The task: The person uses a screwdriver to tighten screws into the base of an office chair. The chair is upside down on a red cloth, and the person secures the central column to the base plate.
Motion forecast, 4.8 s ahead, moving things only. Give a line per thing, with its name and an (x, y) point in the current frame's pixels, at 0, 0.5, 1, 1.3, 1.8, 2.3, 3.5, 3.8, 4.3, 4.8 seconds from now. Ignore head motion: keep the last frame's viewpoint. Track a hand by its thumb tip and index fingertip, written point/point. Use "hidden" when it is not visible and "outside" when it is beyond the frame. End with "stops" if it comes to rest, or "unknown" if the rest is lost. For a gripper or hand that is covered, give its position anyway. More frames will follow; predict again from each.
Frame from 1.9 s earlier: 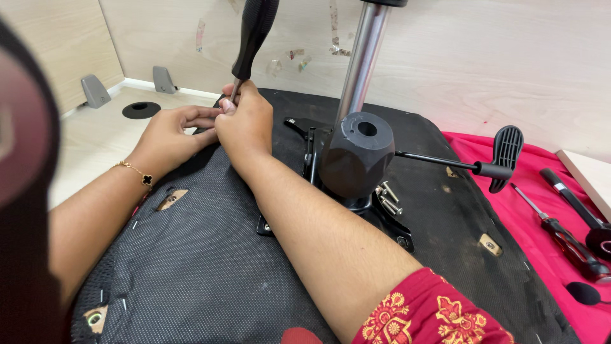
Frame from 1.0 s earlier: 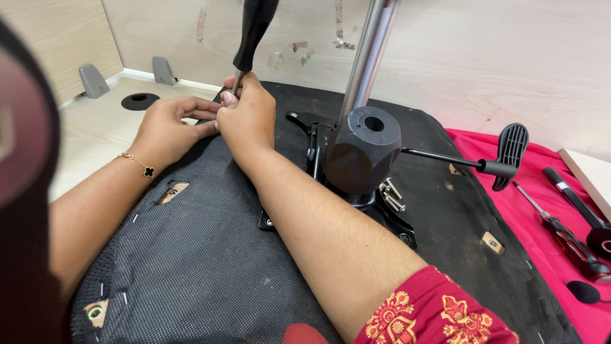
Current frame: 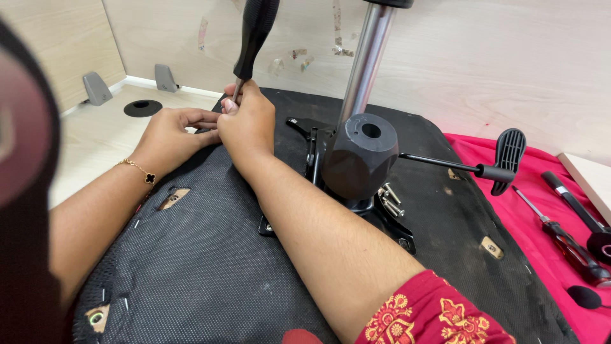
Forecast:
black-handled screwdriver: (249, 51) (251, 54) (250, 53) (249, 55) (250, 56) (249, 55) (224, 50) (216, 51) (219, 43) (225, 47)
left hand: (225, 136)/(223, 123) (214, 126)/(220, 114) (218, 132)/(209, 115) (217, 132)/(218, 118) (215, 133)/(209, 117) (216, 136)/(212, 116) (206, 126)/(209, 119) (214, 129)/(207, 120) (208, 121)/(205, 112) (201, 119)/(202, 112)
right hand: (229, 100)/(229, 92) (232, 102)/(231, 94) (229, 103)/(229, 95) (230, 105)/(229, 93) (230, 104)/(230, 94) (228, 104)/(227, 94) (205, 98)/(207, 83) (201, 99)/(205, 91) (209, 92)/(209, 83) (209, 93)/(213, 92)

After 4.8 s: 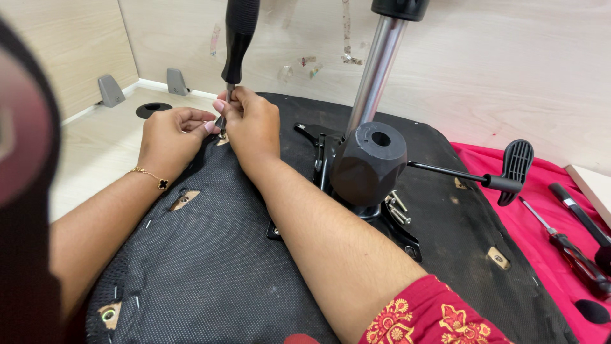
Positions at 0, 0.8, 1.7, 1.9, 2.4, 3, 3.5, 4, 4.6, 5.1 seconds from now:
black-handled screwdriver: (236, 56) (231, 59) (214, 60) (222, 56) (213, 57) (204, 53) (224, 55) (229, 60) (239, 61) (235, 58)
left hand: (210, 125)/(211, 118) (218, 128)/(219, 122) (222, 128)/(213, 117) (218, 125)/(218, 122) (221, 125)/(215, 121) (217, 126)/(219, 119) (221, 130)/(220, 119) (222, 130)/(220, 125) (224, 123)/(221, 114) (223, 122)/(225, 116)
right hand: (219, 101)/(223, 100) (221, 107)/(220, 96) (213, 104)/(221, 96) (213, 102)/(217, 82) (218, 106)/(219, 88) (209, 108)/(215, 88) (213, 103)/(219, 99) (215, 104)/(225, 101) (219, 100)/(228, 102) (224, 100)/(227, 96)

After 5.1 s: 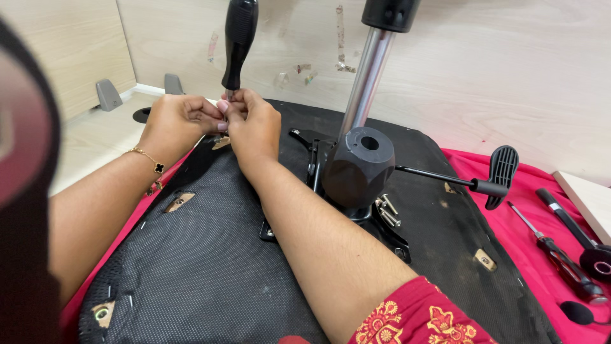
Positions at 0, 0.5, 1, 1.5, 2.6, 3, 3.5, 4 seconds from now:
right hand: (224, 102)/(226, 98) (221, 102)/(226, 100) (220, 107)/(223, 106) (215, 105)/(228, 106) (220, 97)/(228, 91) (218, 99)/(230, 85) (216, 101)/(225, 91) (216, 102)/(227, 96)

